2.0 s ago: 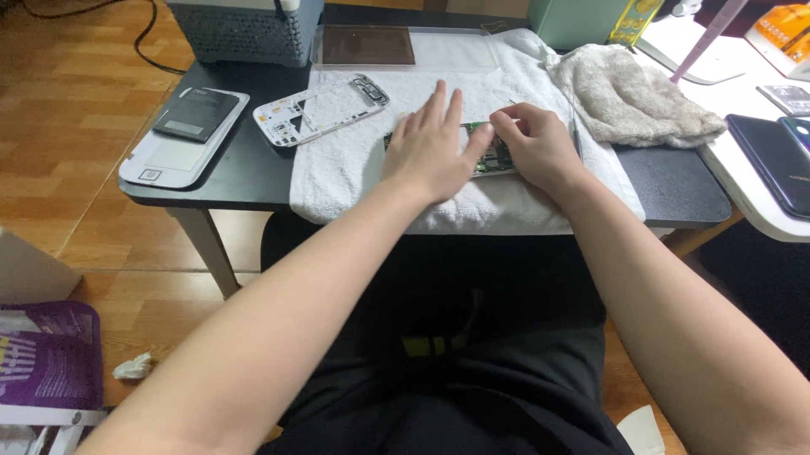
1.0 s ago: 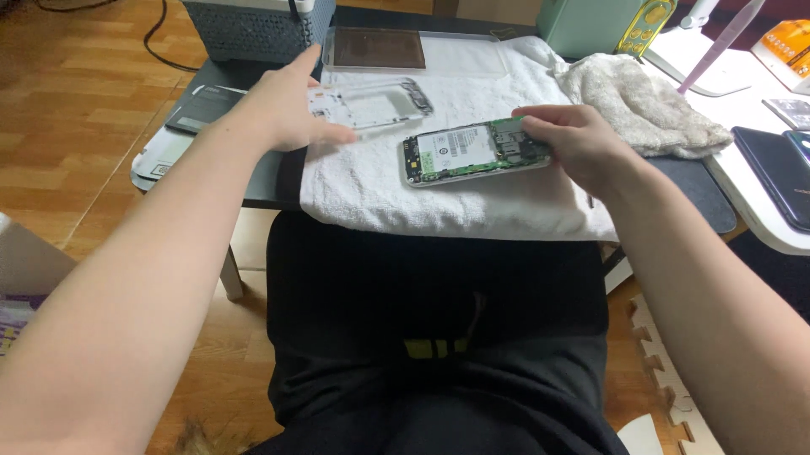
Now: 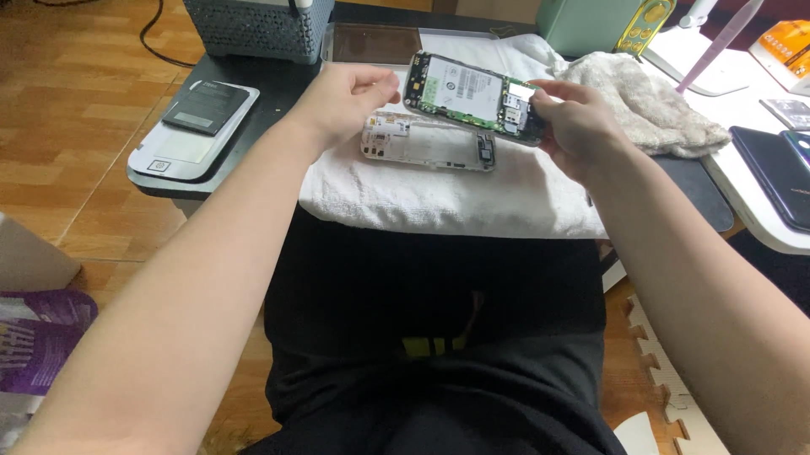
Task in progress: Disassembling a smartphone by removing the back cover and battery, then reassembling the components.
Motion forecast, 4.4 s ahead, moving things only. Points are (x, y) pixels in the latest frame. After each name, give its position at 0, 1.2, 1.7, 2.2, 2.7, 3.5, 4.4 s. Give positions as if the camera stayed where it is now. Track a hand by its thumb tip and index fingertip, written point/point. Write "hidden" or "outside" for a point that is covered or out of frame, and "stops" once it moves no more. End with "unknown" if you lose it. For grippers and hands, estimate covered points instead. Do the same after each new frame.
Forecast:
smartphone body with screen and green circuit board: (473, 97) (463, 50) (460, 81) (459, 83) (450, 101) (437, 125) (431, 132)
left hand: (396, 80)/(404, 88) (341, 100)/(356, 88) (384, 155)/(387, 146) (396, 166)/(395, 163) (398, 160)/(397, 160) (401, 164)/(386, 156) (389, 166)/(368, 150)
right hand: (537, 96)/(526, 86) (511, 69)/(522, 57) (501, 100)/(512, 89) (500, 102)/(513, 91) (490, 118)/(495, 108) (479, 140)/(479, 132) (476, 156)/(453, 138)

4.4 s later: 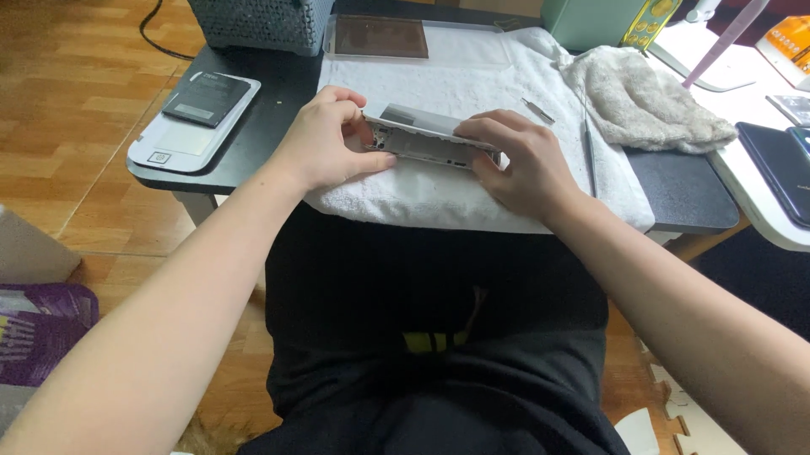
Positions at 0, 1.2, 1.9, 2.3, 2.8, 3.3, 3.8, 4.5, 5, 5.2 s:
smartphone body with screen and green circuit board: (433, 128) (474, 63) (484, 64) (497, 74) (495, 78) (454, 72) (488, 84) (457, 60) (445, 96) (428, 95)
left hand: (390, 161)/(369, 146) (495, 153)/(490, 63) (456, 129)/(471, 84) (483, 147)/(481, 90) (466, 106)/(476, 93) (375, 91)/(406, 68) (238, 110)/(198, 93) (360, 63)/(360, 59) (386, 90)/(387, 83) (370, 90)/(379, 76)
right hand: (479, 152)/(456, 133) (498, 91)/(491, 85) (496, 109)/(492, 73) (509, 82)/(485, 50) (572, 29)/(495, 42) (527, 77)/(525, 82) (549, 98)/(541, 102) (535, 82)/(513, 72) (494, 103)/(457, 112) (474, 112)/(449, 95)

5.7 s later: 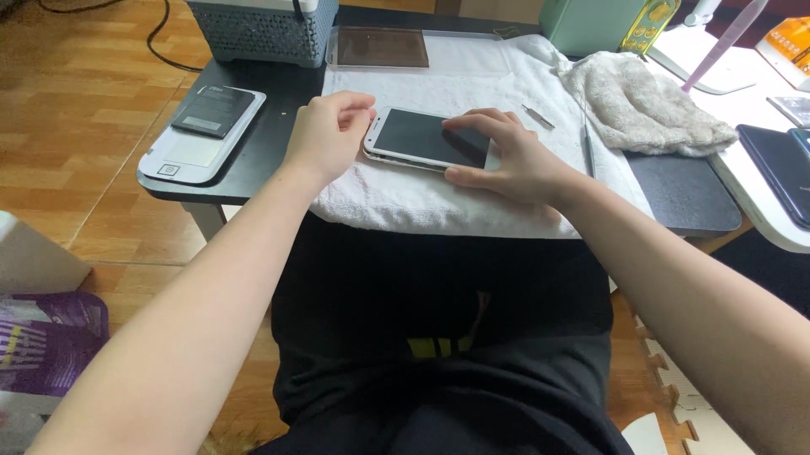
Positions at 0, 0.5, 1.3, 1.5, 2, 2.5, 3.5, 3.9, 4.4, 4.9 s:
smartphone body with screen and green circuit board: (433, 140) (432, 141) (434, 144) (436, 145) (434, 147) (429, 152) (422, 150) (431, 135) (430, 110) (434, 121)
left hand: (365, 112)/(374, 100) (365, 125)/(372, 105) (366, 130)/(378, 114) (366, 128)/(380, 115) (416, 178)/(381, 116) (418, 170)/(382, 124) (421, 187)/(381, 127) (411, 124)/(399, 122) (371, 65)/(375, 114) (376, 71)/(378, 118)
right hand: (444, 178)/(448, 125) (444, 181)/(443, 128) (460, 187)/(440, 136) (463, 189)/(440, 136) (462, 190)/(440, 136) (440, 160)/(435, 136) (444, 165)/(435, 143) (445, 121)/(465, 96) (494, 89)/(482, 120) (504, 83)/(487, 119)

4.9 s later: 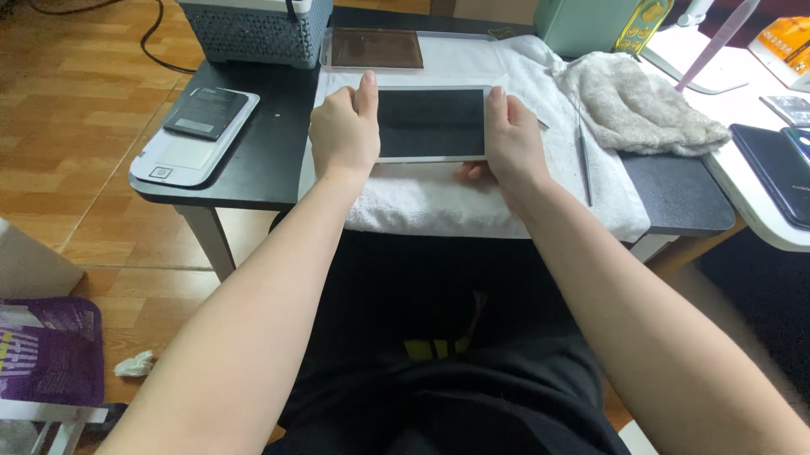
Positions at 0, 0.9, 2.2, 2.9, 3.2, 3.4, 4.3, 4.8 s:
smartphone body with screen and green circuit board: (429, 124) (433, 129) (427, 81) (394, 121) (408, 141) stops
white plastic phone midframe: hidden hidden (429, 53) (393, 117) (407, 137) stops
left hand: (370, 74)/(373, 121) (382, 74)/(375, 134) (370, 62)/(369, 74) (332, 49)/(383, 71) (367, 58)/(409, 87) (377, 61)/(417, 83) (428, 92)/(413, 96) (429, 99)/(411, 97)
right hand: (498, 85)/(481, 121) (511, 94)/(508, 141) (471, 105)/(492, 99) (421, 139)/(413, 103) (439, 81)/(411, 119) (440, 87)/(420, 128) (426, 98)/(405, 132) (420, 96)/(400, 138)

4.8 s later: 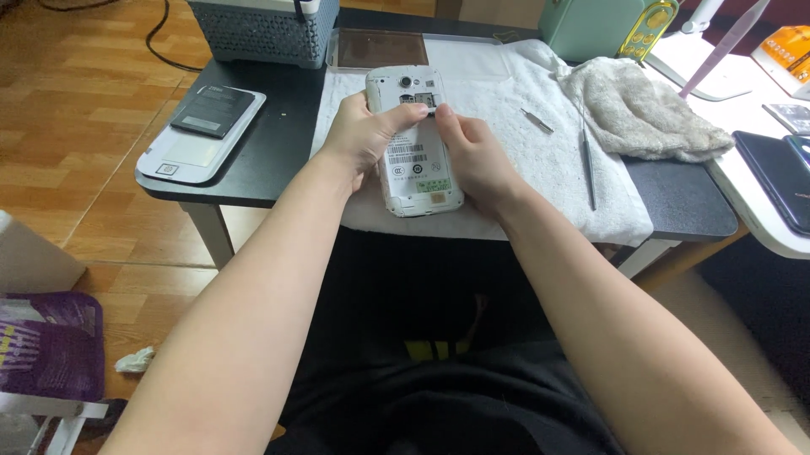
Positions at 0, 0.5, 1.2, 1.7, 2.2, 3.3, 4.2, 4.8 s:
smartphone body with screen and green circuit board: (414, 143) (418, 137) (392, 118) (453, 112) (464, 123) (443, 165) (460, 139) (444, 131)
white plastic phone midframe: (414, 140) (418, 134) (390, 115) (451, 112) (460, 121) (439, 169) (460, 143) (446, 134)
left hand: (436, 102)/(418, 99) (388, 73)/(428, 96) (349, 65)/(390, 85) (396, 63)/(395, 75) (467, 86)/(441, 99) (471, 43)/(459, 111) (432, 44)/(417, 114) (389, 49)/(403, 108)
right hand: (428, 98)/(406, 139) (450, 97)/(419, 123) (433, 104)/(415, 143) (510, 22)/(531, 94) (558, 37)/(527, 96) (480, 45)/(481, 115) (501, 47)/(472, 100) (462, 72)/(468, 130)

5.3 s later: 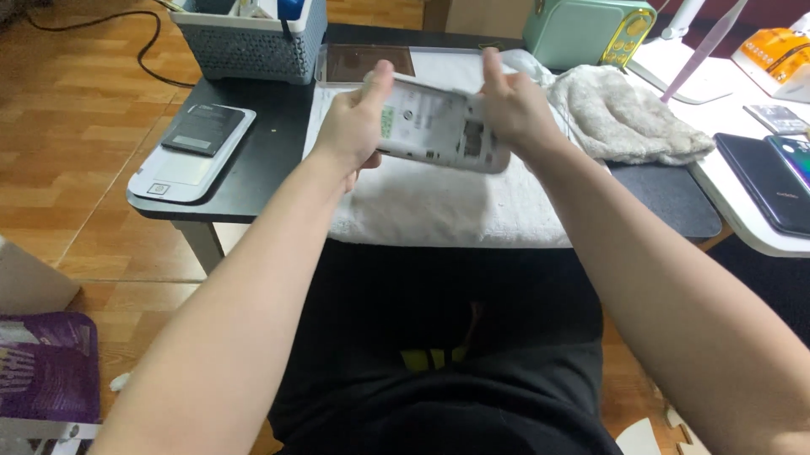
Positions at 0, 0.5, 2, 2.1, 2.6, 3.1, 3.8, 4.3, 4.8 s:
smartphone body with screen and green circuit board: (437, 124) (443, 123) (441, 147) (428, 132) (438, 131) (409, 111) (410, 121) (429, 185) (428, 167)
white plastic phone midframe: (439, 124) (446, 123) (441, 144) (428, 129) (438, 128) (407, 108) (407, 120) (425, 188) (428, 170)
left hand: (386, 60)/(405, 96) (379, 65)/(390, 121) (409, 77)/(417, 143) (389, 67)/(434, 118) (419, 83)/(437, 115) (383, 75)/(418, 101) (327, 86)/(374, 110) (458, 89)/(452, 145) (421, 69)/(451, 109)
right hand: (486, 50)/(486, 111) (508, 48)/(516, 99) (484, 53)/(459, 107) (472, 56)/(433, 116) (466, 68)/(451, 125) (449, 82)/(431, 136) (516, 96)/(484, 134) (441, 66)/(466, 118) (430, 80)/(426, 120)

